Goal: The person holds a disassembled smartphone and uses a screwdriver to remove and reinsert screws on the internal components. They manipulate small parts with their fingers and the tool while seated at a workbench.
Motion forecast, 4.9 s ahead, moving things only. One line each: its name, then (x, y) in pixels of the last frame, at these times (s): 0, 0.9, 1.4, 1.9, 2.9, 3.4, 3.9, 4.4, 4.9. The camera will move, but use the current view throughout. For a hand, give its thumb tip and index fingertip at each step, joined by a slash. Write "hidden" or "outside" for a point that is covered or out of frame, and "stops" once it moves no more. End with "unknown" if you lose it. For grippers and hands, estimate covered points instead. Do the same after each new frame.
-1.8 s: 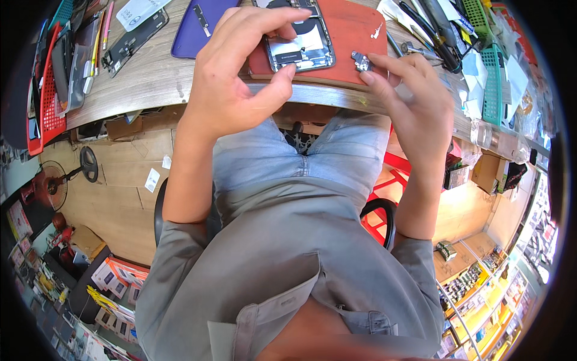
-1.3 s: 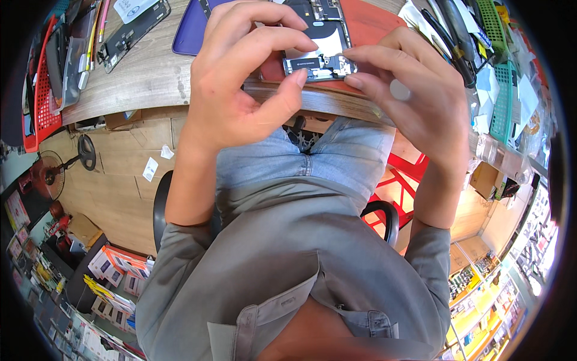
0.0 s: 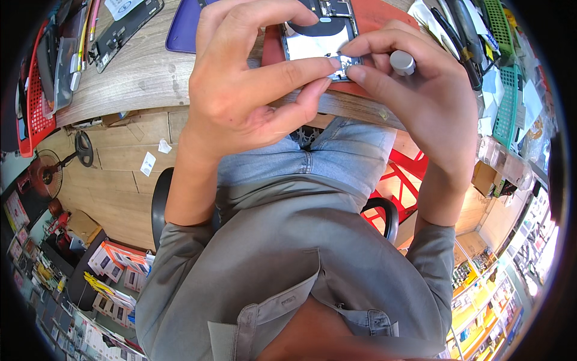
silver precision screwdriver: (401, 62) (402, 64) (400, 64) (400, 96) (406, 131) (394, 92) (394, 87) (396, 105) (477, 62)
small black and silver phone component: (347, 66) (346, 66) (345, 68) (344, 69) (346, 74) (347, 72) (346, 71) (346, 78) (347, 71)
left hand: (299, 69)/(317, 55) (303, 66)/(324, 53) (306, 72)/(319, 57) (302, 86)/(335, 68) (301, 83)/(334, 71) (305, 84)/(338, 71) (307, 88)/(336, 71) (309, 87)/(334, 72) (308, 92)/(330, 72)
right hand: (358, 75)/(352, 54) (365, 71)/(355, 51) (362, 73)/(355, 54) (362, 76)/(355, 55) (372, 89)/(363, 67) (353, 84)/(351, 54) (360, 83)/(341, 53) (374, 85)/(344, 60) unknown

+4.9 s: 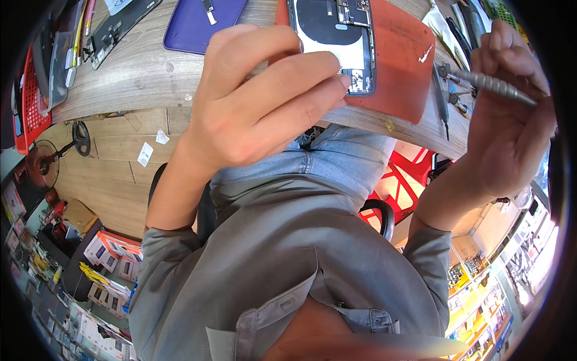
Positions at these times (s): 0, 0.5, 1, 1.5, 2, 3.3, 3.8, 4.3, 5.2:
silver precision screwdriver: (491, 85) (440, 67) (425, 70) (423, 73) (421, 76) (422, 80) stops
left hand: (314, 98)/(339, 82) (315, 90)/(347, 84) (316, 88)/(347, 88) (322, 87)/(343, 89) (316, 88)/(342, 88) (315, 85)/(341, 87) (316, 86)/(343, 85) (316, 90)/(340, 88) (320, 96)/(339, 81)

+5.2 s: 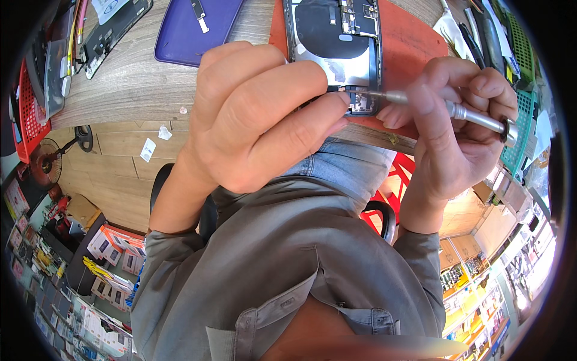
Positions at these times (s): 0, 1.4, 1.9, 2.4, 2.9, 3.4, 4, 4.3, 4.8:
right hand: (417, 98)/(476, 75) (418, 95)/(476, 85) (414, 92)/(479, 80) (413, 96)/(476, 85) (406, 97)/(472, 88) (408, 87)/(477, 83) (414, 93)/(466, 90) (407, 93)/(471, 89) (414, 96)/(476, 83)

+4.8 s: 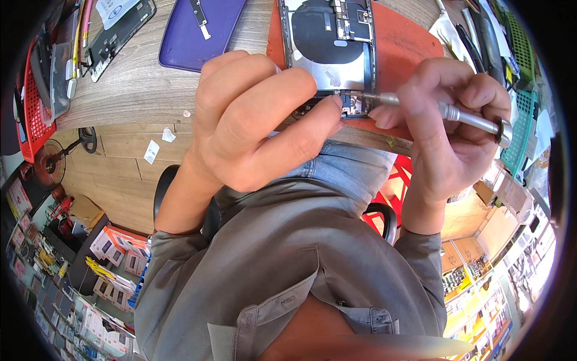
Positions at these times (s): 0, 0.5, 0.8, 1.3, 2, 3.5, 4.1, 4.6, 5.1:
right hand: (407, 97)/(469, 82) (407, 101)/(466, 79) (411, 100)/(469, 80) (407, 100)/(470, 83) (407, 101)/(470, 82) (408, 101)/(466, 84) (403, 99)/(465, 89) (404, 100)/(469, 95) (398, 96)/(465, 90)

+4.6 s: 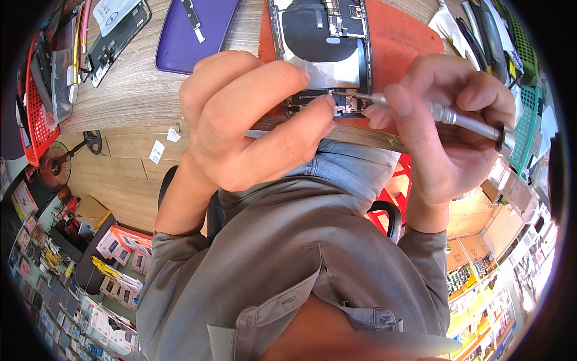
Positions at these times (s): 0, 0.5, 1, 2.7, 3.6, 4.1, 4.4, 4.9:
silver precision screwdriver: (429, 108) (430, 108) (430, 107) hidden (432, 102) (432, 101) (463, 100) (431, 82)
small black and silver phone component: (348, 105) (348, 105) (348, 105) (348, 105) (348, 105) (348, 105) (348, 105) (355, 92)

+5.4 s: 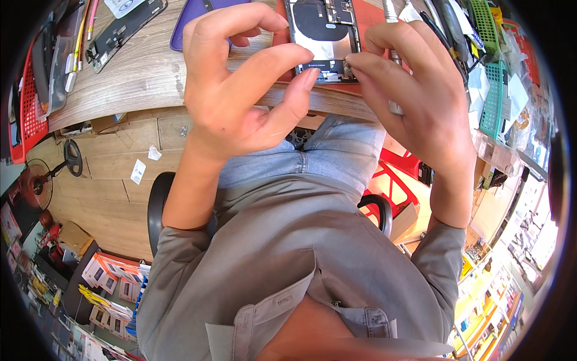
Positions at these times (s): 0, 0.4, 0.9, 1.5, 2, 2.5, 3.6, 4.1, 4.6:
silver precision screwdriver: (394, 52) (394, 53) (395, 42) (392, 36) (388, 34) (394, 78) (395, 82) (389, 88) (381, 51)
small black and silver phone component: (348, 69) (344, 69) (342, 69) (341, 69) (341, 70) (341, 70) (341, 72) (333, 68) (327, 68)
right hand: (369, 76)/(360, 59) (368, 77)/(359, 58) (372, 75)/(370, 60) (370, 69)/(367, 54) (370, 70)/(368, 56) (368, 70)/(368, 57) (366, 68)/(368, 57) (350, 53)/(354, 41) (350, 68)/(349, 57)

